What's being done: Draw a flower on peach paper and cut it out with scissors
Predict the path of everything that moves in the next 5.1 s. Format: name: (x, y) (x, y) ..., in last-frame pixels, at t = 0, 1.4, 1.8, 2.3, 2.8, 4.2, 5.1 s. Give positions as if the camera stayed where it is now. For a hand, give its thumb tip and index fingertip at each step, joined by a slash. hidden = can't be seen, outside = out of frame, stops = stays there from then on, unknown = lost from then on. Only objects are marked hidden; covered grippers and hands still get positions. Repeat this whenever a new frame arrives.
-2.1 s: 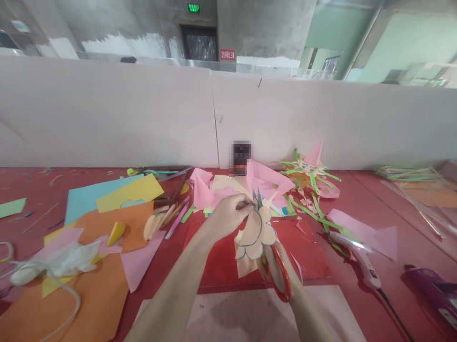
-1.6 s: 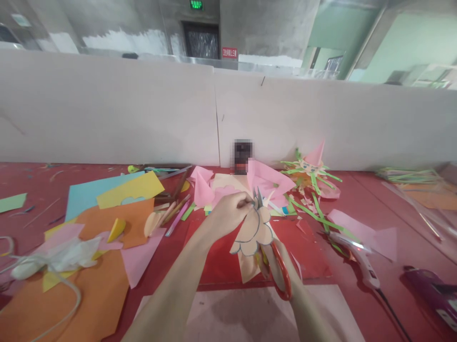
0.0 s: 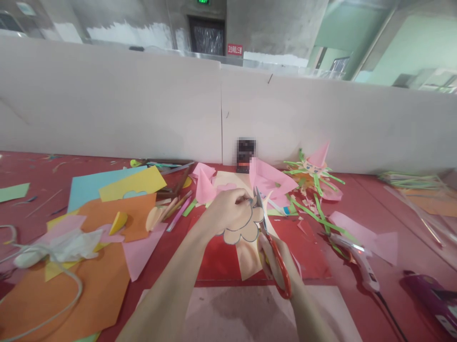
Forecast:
peach paper flower: (243, 224) (239, 218) (245, 219) (263, 220) (257, 228) (260, 228) (258, 233)
red and yellow handled scissors: (268, 241) hidden (289, 227) (298, 231) stops
left hand: (248, 203)/(251, 209) (242, 198)/(244, 201) (248, 198)/(249, 203) (265, 212)/(260, 219) (251, 229)/(246, 238) (242, 236)/(240, 246) (251, 247)/(253, 227)

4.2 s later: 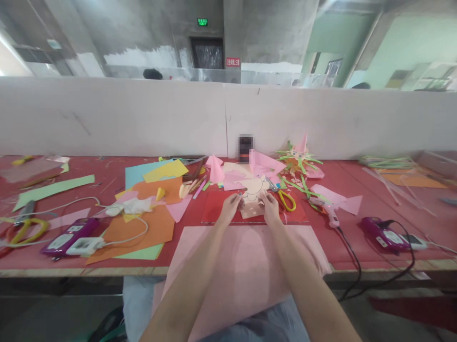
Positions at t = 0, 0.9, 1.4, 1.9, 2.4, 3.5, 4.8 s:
peach paper flower: (254, 190) (253, 194) (249, 191) (251, 195) (253, 195) (250, 198) (250, 198)
left hand: (242, 195)/(242, 203) (249, 203)/(250, 193) (241, 194)/(243, 199) (244, 197)/(245, 200) (247, 199)/(245, 204) (248, 202)/(246, 201) (245, 199)/(245, 197)
right hand: (261, 192)/(263, 199) (256, 194)/(260, 201) (251, 197)/(252, 202) (255, 196)/(254, 197) (261, 194)/(259, 194) (254, 198)/(252, 197) (258, 195)/(255, 196)

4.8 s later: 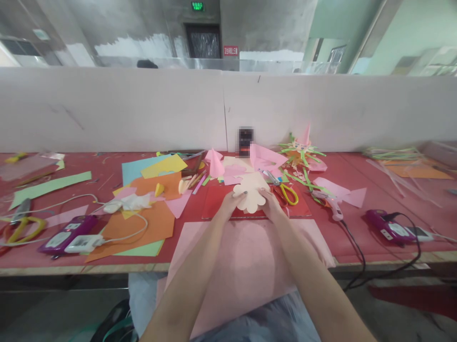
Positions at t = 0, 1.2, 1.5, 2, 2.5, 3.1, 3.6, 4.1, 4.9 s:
peach paper flower: (251, 193) (252, 187) (250, 187) (247, 189) (248, 189) (249, 190) (249, 191) (252, 189) (251, 182)
left hand: (246, 193)/(245, 192) (236, 187)/(238, 188) (231, 183)/(240, 184) (240, 189)/(242, 188) (241, 189)/(244, 190) (243, 191)/(244, 188) (245, 194)/(245, 189) (243, 192)/(244, 192) (239, 189)/(237, 189)
right hand: (259, 189)/(256, 190) (266, 186)/(265, 185) (264, 186)/(264, 187) (257, 189)/(259, 192) (255, 191)/(258, 197) (257, 190)/(258, 191) (255, 191)/(257, 195) (262, 187)/(262, 189) (263, 187)/(265, 187)

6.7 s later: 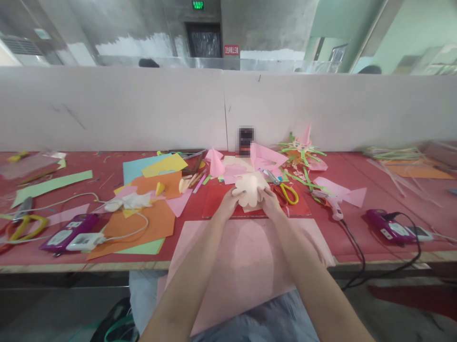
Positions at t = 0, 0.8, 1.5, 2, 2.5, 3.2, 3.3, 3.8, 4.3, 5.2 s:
left hand: (245, 193)/(245, 186) (244, 190)/(242, 192) (243, 190)/(241, 193) (244, 192)/(242, 191) (242, 191)/(240, 191) (238, 189)/(236, 189) (236, 187)/(236, 187) (241, 189)/(243, 186) (246, 192)/(246, 190) (247, 192)/(247, 192)
right hand: (259, 188)/(259, 189) (260, 187)/(262, 189) (262, 187)/(261, 185) (266, 186)/(264, 185) (268, 185)/(265, 181) (260, 188)/(258, 184) (259, 189)/(258, 184) (259, 189)/(259, 185) (259, 189)/(259, 185) (256, 189)/(257, 188)

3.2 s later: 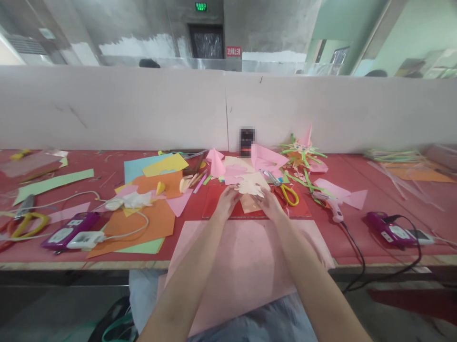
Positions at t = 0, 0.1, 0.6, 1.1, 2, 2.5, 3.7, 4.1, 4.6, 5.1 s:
peach paper flower: (251, 186) (249, 188) (250, 185) (251, 186) (252, 188) (259, 182) (261, 182) (258, 183) (249, 193) (242, 182)
left hand: (239, 189)/(237, 189) (237, 187)/(236, 187) (242, 189)/(244, 186) (246, 193)/(246, 190) (247, 193)/(247, 192) (256, 205)/(257, 200) (219, 185)/(220, 187) (223, 183)/(225, 179) (239, 188)/(241, 185) (238, 189)/(236, 185)
right hand: (260, 188)/(259, 184) (259, 190)/(259, 184) (259, 189)/(259, 185) (259, 190)/(260, 185) (257, 190)/(257, 188) (265, 184)/(257, 186) (268, 184)/(262, 180) (264, 185)/(259, 183) (254, 193)/(255, 195) (256, 191)/(257, 185)

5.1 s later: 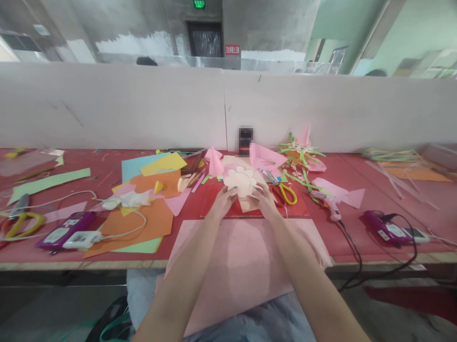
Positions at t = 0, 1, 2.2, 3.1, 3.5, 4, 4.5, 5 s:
left hand: (236, 189)/(235, 184) (240, 190)/(240, 189) (243, 192)/(246, 194) (243, 193)/(245, 189) (243, 193)/(245, 190) (246, 194)/(246, 194) stops
right hand: (254, 190)/(256, 184) (257, 189)/(259, 191) (253, 192)/(258, 193) (250, 194)/(254, 194) (250, 193)/(253, 182) (254, 189)/(254, 189) (252, 189)/(252, 189) (249, 193)/(250, 192)

